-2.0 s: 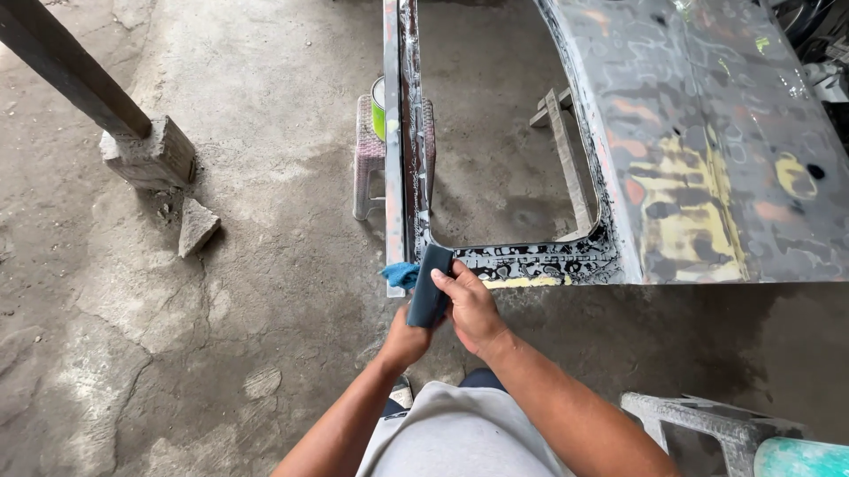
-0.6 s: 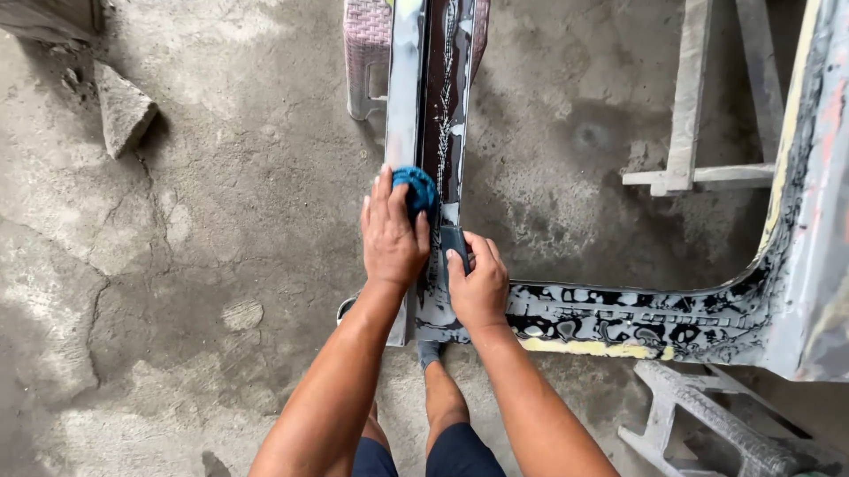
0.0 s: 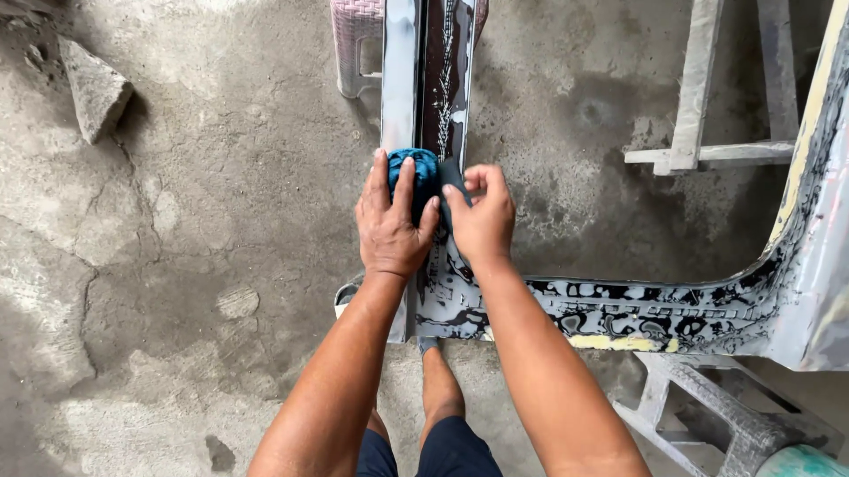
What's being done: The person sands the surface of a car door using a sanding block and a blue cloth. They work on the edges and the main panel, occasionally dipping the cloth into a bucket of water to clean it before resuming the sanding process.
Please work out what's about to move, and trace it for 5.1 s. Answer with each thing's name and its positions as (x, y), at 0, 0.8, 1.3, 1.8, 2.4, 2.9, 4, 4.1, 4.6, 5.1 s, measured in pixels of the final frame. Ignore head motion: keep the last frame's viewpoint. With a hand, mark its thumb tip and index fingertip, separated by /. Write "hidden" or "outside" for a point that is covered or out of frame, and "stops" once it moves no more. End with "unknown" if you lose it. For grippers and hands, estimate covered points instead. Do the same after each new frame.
dark gray sanding block: (454, 187) (457, 177) (457, 175) (463, 205) (460, 216) (456, 184) (468, 224) (459, 241) (461, 244) (457, 234)
right hand: (449, 188)/(468, 179) (455, 179)/(471, 164) (455, 179)/(472, 166) (460, 210)/(478, 201) (453, 211)/(464, 199) (453, 184)/(465, 173) (458, 220)/(467, 208) (458, 236)/(465, 224) (457, 242)/(467, 229) (456, 229)/(465, 217)

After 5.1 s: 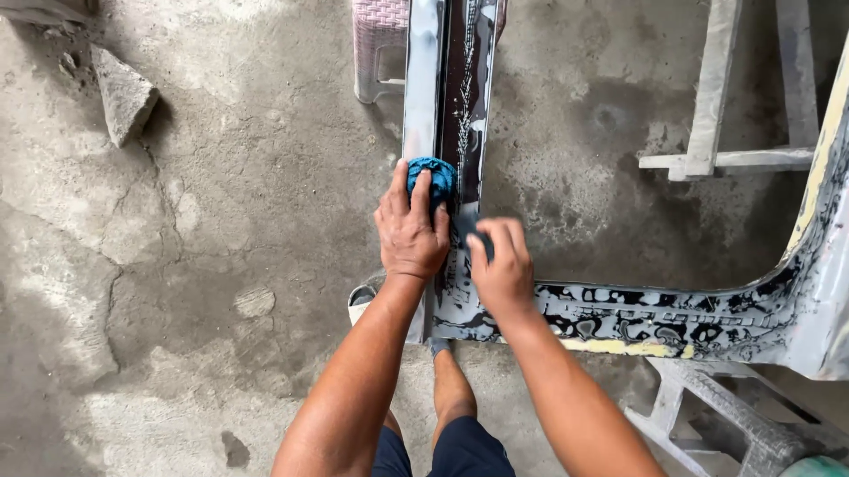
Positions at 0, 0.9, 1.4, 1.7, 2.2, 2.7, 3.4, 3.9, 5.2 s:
dark gray sanding block: (474, 238) (478, 245) (471, 221) (484, 191) (508, 262) (516, 321) outside outside outside
blue cloth: (428, 182) (430, 182) (423, 178) (433, 177) (476, 182) (467, 302) outside outside outside
left hand: (440, 209)/(423, 171) (442, 211)/(425, 174) (439, 207)/(421, 170) (445, 204)/(425, 163) (471, 213)/(472, 170) (456, 315)/(458, 294) outside outside outside
right hand: (472, 234)/(481, 222) (474, 244)/(486, 233) (470, 224)/(481, 214) (477, 181)/(489, 171) (508, 251)/(521, 244) (520, 310)/(535, 298) outside outside outside

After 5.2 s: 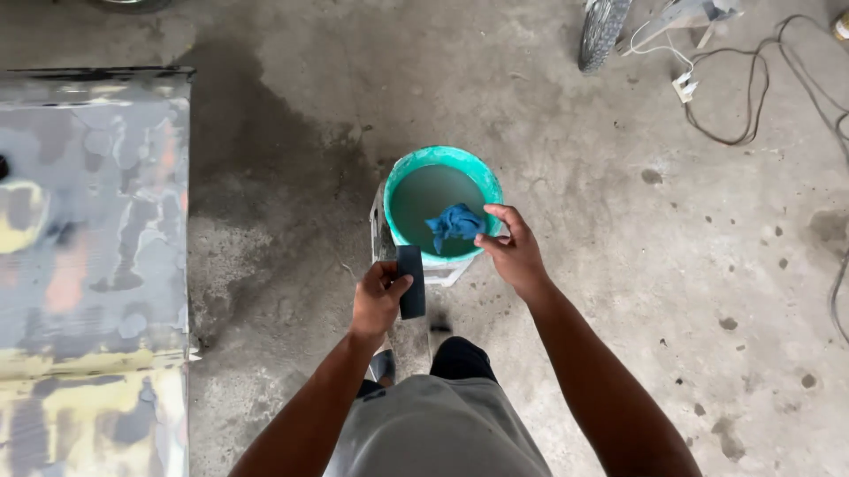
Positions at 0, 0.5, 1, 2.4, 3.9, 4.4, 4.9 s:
dark gray sanding block: (411, 281) (413, 242) (396, 258) (421, 226) (427, 216) (432, 225) (426, 228)
blue cloth: (455, 225) (439, 225) (430, 224) (455, 197) (464, 189) (449, 190) (460, 194)
left hand: (407, 273)/(402, 265) (411, 239)/(404, 235) (394, 256)/(385, 254) (421, 221)/(408, 221) (432, 208)/(424, 208) (430, 219)/(417, 220) (424, 224)/(412, 223)
right hand: (477, 238)/(486, 210) (460, 211)/(461, 194) (450, 238)/(434, 216) (454, 199)/(457, 188) (498, 153)/(492, 159) (454, 178)/(452, 171) (456, 190)/(461, 197)

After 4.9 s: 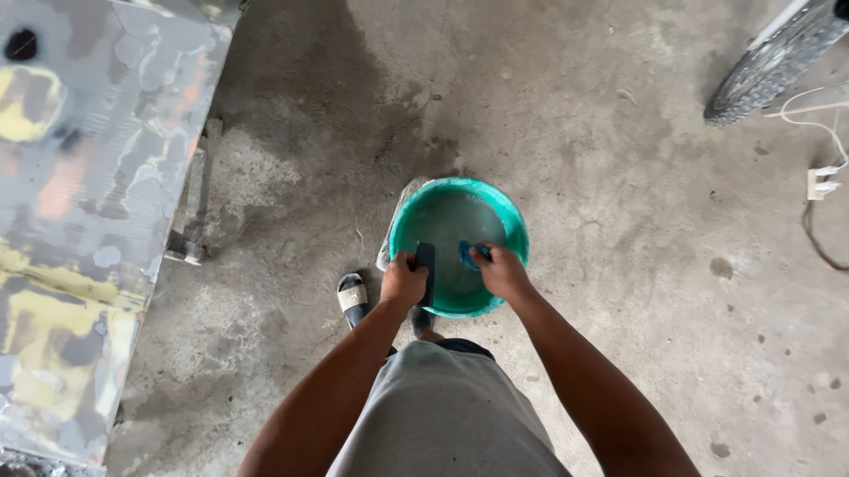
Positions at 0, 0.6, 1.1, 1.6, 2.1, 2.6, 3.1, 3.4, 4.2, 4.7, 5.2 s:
dark gray sanding block: (424, 273) (457, 259) (423, 267) (474, 247) (467, 258) (441, 255) (368, 225) (232, 181) (113, 131) (150, 10) outside
blue cloth: (474, 254) (479, 237) (472, 250) (494, 245) (476, 251) (475, 244) (364, 196) (163, 150) (114, 86) (57, 55) (8, 38)
left hand: (424, 269)/(414, 261) (458, 254)/(450, 243) (422, 263)/(411, 255) (466, 242)/(466, 234) (465, 255)/(455, 244) (441, 250)/(431, 243) (363, 220)/(360, 211) (235, 176)/(235, 168) (104, 127)/(103, 133) (105, 24)/(60, 27) (56, 19)/outside
right hand: (470, 251)/(475, 255) (480, 223)/(474, 225) (476, 246)/(477, 237) (522, 223)/(513, 218) (486, 221)/(471, 237) (469, 241)/(472, 225) (350, 204)/(362, 173) (168, 165)/(152, 115) (137, 57)/(125, 27) (143, 1)/(149, 6) outside

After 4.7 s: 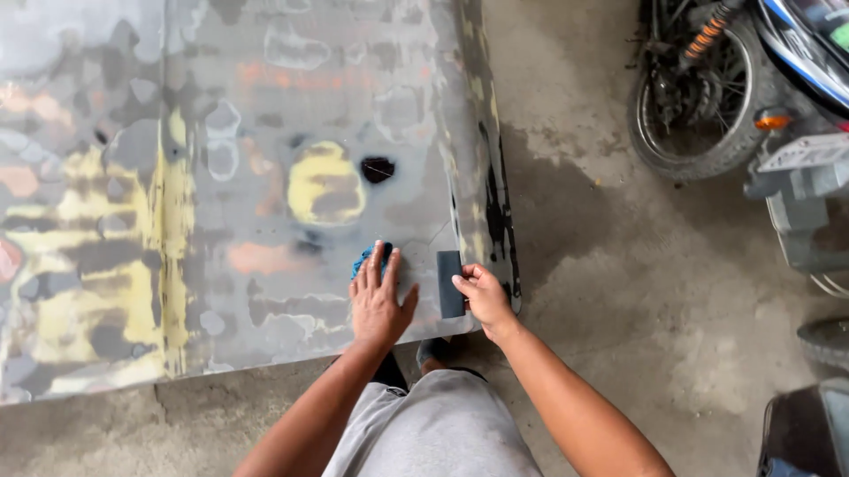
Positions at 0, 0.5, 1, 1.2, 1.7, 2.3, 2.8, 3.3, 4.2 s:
dark gray sanding block: (451, 284) (475, 276) (475, 240) (500, 214) (496, 156) (437, 28) outside outside outside
blue cloth: (370, 262) (373, 186) (378, 216) (433, 198) (412, 224) (372, 51) outside outside outside
left hand: (415, 289)/(396, 255) (409, 211)/(385, 176) (408, 243)/(394, 212) (459, 213)/(440, 187) (438, 220)/(400, 217) (412, 36)/(371, 32) outside outside outside
right hand: (456, 278)/(455, 278) (479, 271)/(478, 268) (478, 237)/(475, 233) (500, 205)/(494, 200) (502, 154)/(495, 139) (444, 25)/(438, 14) outside outside outside

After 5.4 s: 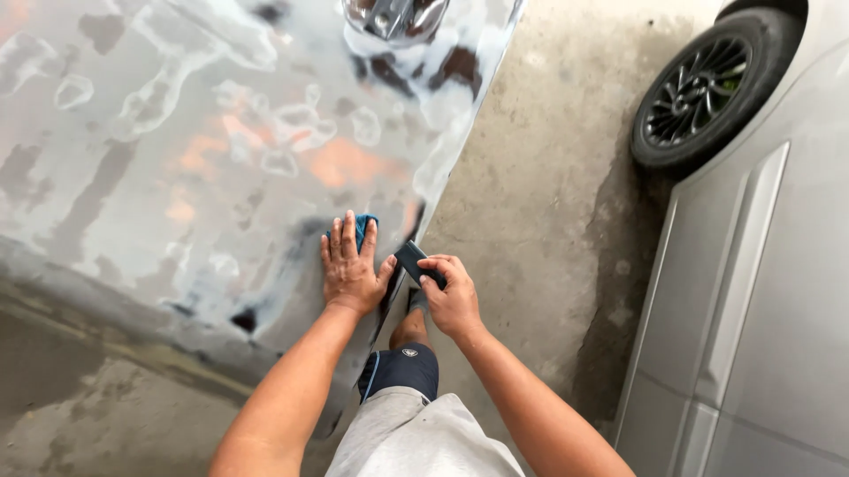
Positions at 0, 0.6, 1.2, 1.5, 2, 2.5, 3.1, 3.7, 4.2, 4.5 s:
dark gray sanding block: (419, 265) (489, 98) outside outside outside outside outside outside outside outside
blue cloth: (356, 233) (405, 65) outside outside (448, 33) outside outside outside outside outside
left hand: (392, 259)/(369, 220) (442, 93)/(421, 53) outside outside (489, 30)/(444, 23) outside outside outside outside outside
right hand: (424, 278)/(420, 265) (486, 117)/(491, 97) outside outside outside outside outside outside outside outside

